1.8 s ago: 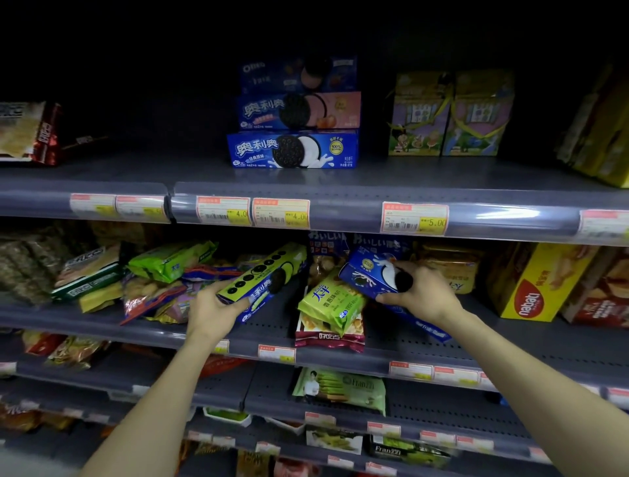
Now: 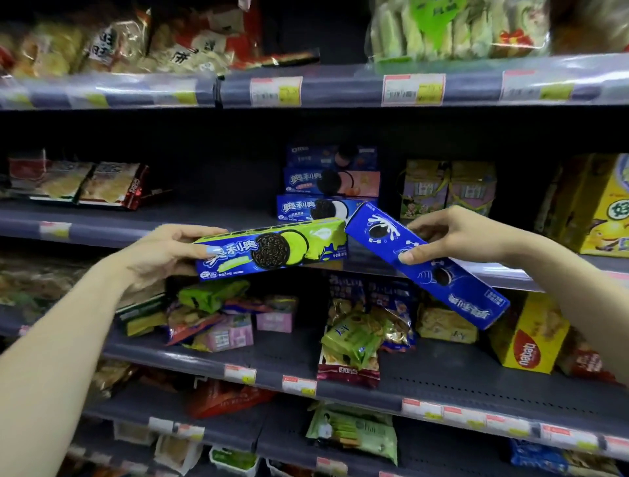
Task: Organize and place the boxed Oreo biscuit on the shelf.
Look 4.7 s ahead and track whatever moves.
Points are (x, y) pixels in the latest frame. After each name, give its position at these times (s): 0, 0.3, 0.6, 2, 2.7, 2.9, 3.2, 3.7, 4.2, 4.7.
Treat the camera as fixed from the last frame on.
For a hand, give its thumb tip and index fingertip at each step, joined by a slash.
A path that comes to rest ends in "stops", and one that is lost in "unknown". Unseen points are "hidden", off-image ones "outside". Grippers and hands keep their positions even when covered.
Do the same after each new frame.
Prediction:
green and blue Oreo box: (272, 249) (257, 215) (253, 215) (263, 217) (255, 216) (255, 216) (255, 216) (256, 210) (231, 208) (221, 206)
blue Oreo box: (428, 266) (379, 236) (351, 221) (335, 173) (325, 192) (323, 197) (321, 213) (348, 222) (334, 217) (322, 215)
left hand: (213, 258)/(225, 238) (204, 219)/(215, 200) (207, 214)/(216, 195) (234, 205)/(244, 189) (295, 205)/(304, 189) (295, 204)/(304, 187) (293, 215)/(305, 192) (252, 211)/(262, 193) (226, 209)/(235, 191) (214, 207)/(223, 191)
right hand: (401, 258)/(399, 245) (356, 229)/(364, 223) (329, 210)/(344, 206) (348, 152)/(347, 170) (338, 183)/(349, 186) (340, 191)/(395, 157) (311, 214)/(330, 190) (338, 227)/(349, 204) (322, 219)/(334, 197) (315, 220)/(322, 200)

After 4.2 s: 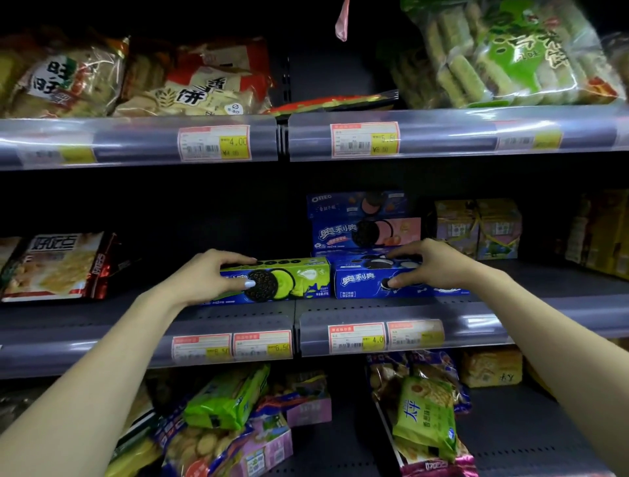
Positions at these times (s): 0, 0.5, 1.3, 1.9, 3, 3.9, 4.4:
green and blue Oreo box: (263, 281) (245, 279) (243, 279) (245, 278) (254, 272) (249, 273) (249, 275)
blue Oreo box: (401, 277) (389, 277) (378, 277) stops
left hand: (253, 283)/(258, 257) (231, 280)/(237, 257) (222, 288)/(224, 255) (219, 288)/(224, 257) (230, 280)/(235, 251) (226, 272)/(230, 246) (228, 385)/(234, 368)
right hand: (385, 282)/(383, 251) (376, 284)/(371, 256) (362, 282)/(359, 255) (363, 282)/(360, 255) (362, 280)/(361, 251) (361, 278)/(361, 247) (338, 358)/(343, 353)

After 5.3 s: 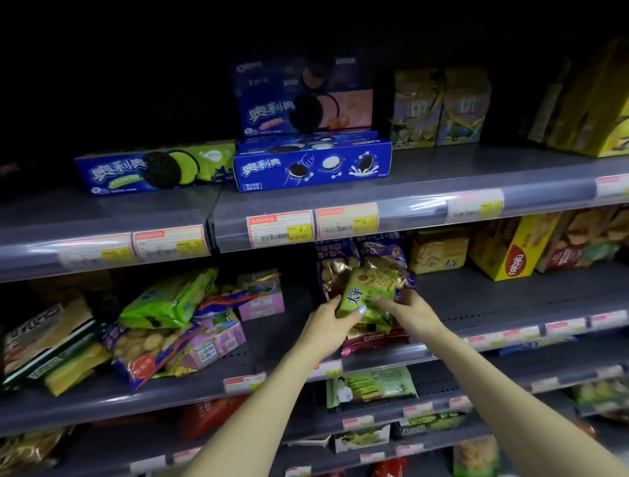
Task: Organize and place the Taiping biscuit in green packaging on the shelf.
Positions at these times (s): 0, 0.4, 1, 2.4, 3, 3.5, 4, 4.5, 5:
light green Taiping cracker pack: (370, 292) (376, 297) (267, 304) (56, 370) (68, 365) (83, 360) (22, 389) outside outside
bright green Taiping cracker pack: (169, 299) (169, 299) (169, 299) (165, 301) (172, 289) (191, 276) (119, 320) (70, 345) (55, 342)
left hand: (364, 307)/(345, 292) (367, 314)/(363, 306) (263, 324)/(263, 320) (40, 376)/(80, 353) (53, 367)/(81, 347) (74, 364)/(86, 345) (52, 357)/(63, 337) (24, 376)/(51, 347) (21, 366)/(30, 352)
right hand: (371, 295)/(389, 292) (369, 290)/(385, 282) (280, 309)/(299, 289) (168, 289)/(192, 279) (187, 275)/(210, 259) (222, 264)/(241, 255) (152, 314)/(185, 302) (97, 335)/(149, 323) (132, 307)/(151, 311)

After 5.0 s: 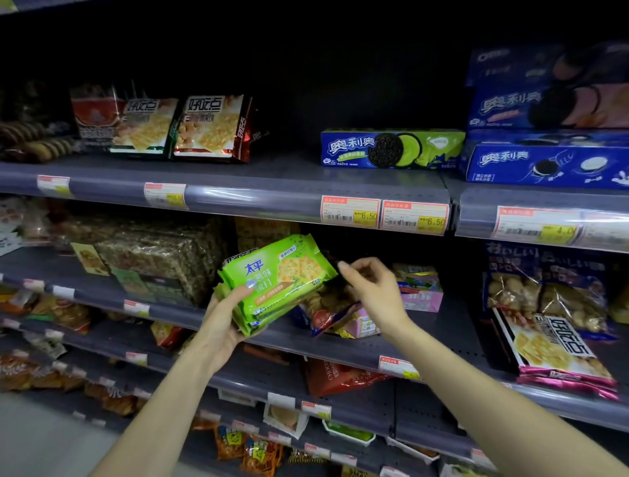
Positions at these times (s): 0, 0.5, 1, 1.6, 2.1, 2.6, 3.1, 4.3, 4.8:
light green Taiping cracker pack: (234, 307) (225, 317) (222, 321) (209, 329) (206, 331) (201, 336) (202, 335) (378, 281) (384, 293)
bright green Taiping cracker pack: (278, 275) (257, 274) (250, 276) (233, 279) (230, 280) (227, 283) (227, 282) (434, 277) (440, 296)
blue bag of round biscuits: (327, 307) (322, 297) (323, 294) (349, 276) (360, 273) (353, 278) (353, 278) (335, 277) (335, 277)
left hand: (257, 286)/(253, 278) (234, 286)/(234, 278) (229, 290)/(228, 279) (209, 294)/(208, 283) (206, 293)/(205, 285) (201, 297)/(199, 287) (203, 295)/(201, 286) (421, 275)/(390, 261) (418, 306)/(405, 284)
right hand: (338, 264)/(347, 273) (321, 328)/(328, 294) (326, 324)/(320, 296) (358, 294)/(358, 276) (371, 288)/(371, 272) (358, 307)/(362, 278) (356, 313)/(363, 275) (465, 278)/(453, 273) (460, 298)/(444, 299)

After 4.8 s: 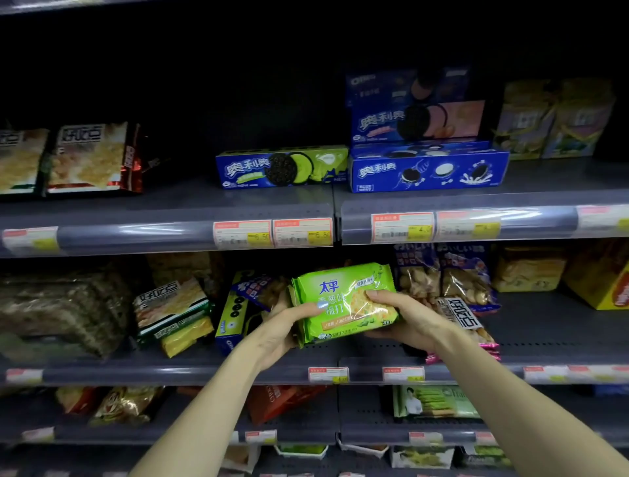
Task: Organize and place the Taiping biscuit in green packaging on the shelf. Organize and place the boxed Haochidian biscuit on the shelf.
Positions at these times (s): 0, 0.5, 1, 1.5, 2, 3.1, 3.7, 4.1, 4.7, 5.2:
light green Taiping cracker pack: (295, 307) (402, 290) (511, 298) (561, 288) (546, 277) stops
bright green Taiping cracker pack: (345, 301) (459, 296) (571, 309) (590, 317) (551, 305) (556, 301) (562, 302) stops
red Haochidian biscuit pack: (464, 327) (464, 327) (464, 327) (464, 327) (464, 327) (464, 327) (454, 326) (440, 326) (405, 318) (396, 309)
left hand: (328, 313)/(319, 294) (459, 304)/(426, 285) (559, 313)/(536, 296) (626, 323)/(548, 293) (557, 314)/(530, 280) (557, 311)/(510, 282) (439, 329)/(438, 312) (376, 330)/(375, 315) (382, 309)/(351, 278) (382, 302)/(373, 290)
right hand: (363, 299)/(353, 302) (492, 300)/(471, 297) (625, 310)/(596, 310) outside/(608, 311) (592, 313)/(582, 290) (580, 307)/(612, 278) (462, 326)/(466, 324) (436, 336)/(447, 326) (416, 309)/(416, 282) (414, 300)/(416, 279)

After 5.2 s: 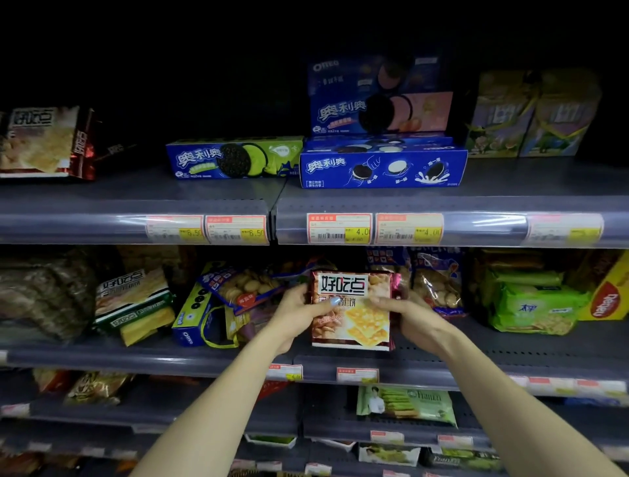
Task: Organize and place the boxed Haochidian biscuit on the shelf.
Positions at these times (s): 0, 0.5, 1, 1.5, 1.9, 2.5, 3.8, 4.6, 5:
red Haochidian biscuit pack: (353, 310) (327, 290) (225, 287) (212, 287) (205, 283) (178, 292) outside (43, 153) (49, 151)
green Haochidian biscuit pack: (132, 297) (132, 297) (130, 291) (140, 292) (130, 293) (80, 310) outside outside outside
left hand: (338, 302)/(332, 289) (228, 279)/(224, 273) (124, 289)/(101, 283) (135, 299)/(122, 304) (120, 298)/(117, 294) (48, 337)/(52, 314) outside outside outside
right hand: (365, 303)/(380, 279) (334, 289)/(337, 279) (211, 289)/(251, 274) (202, 290)/(235, 272) (193, 284)/(235, 268) (175, 296)/(189, 286) outside (24, 159)/(45, 144) (37, 152)/(46, 139)

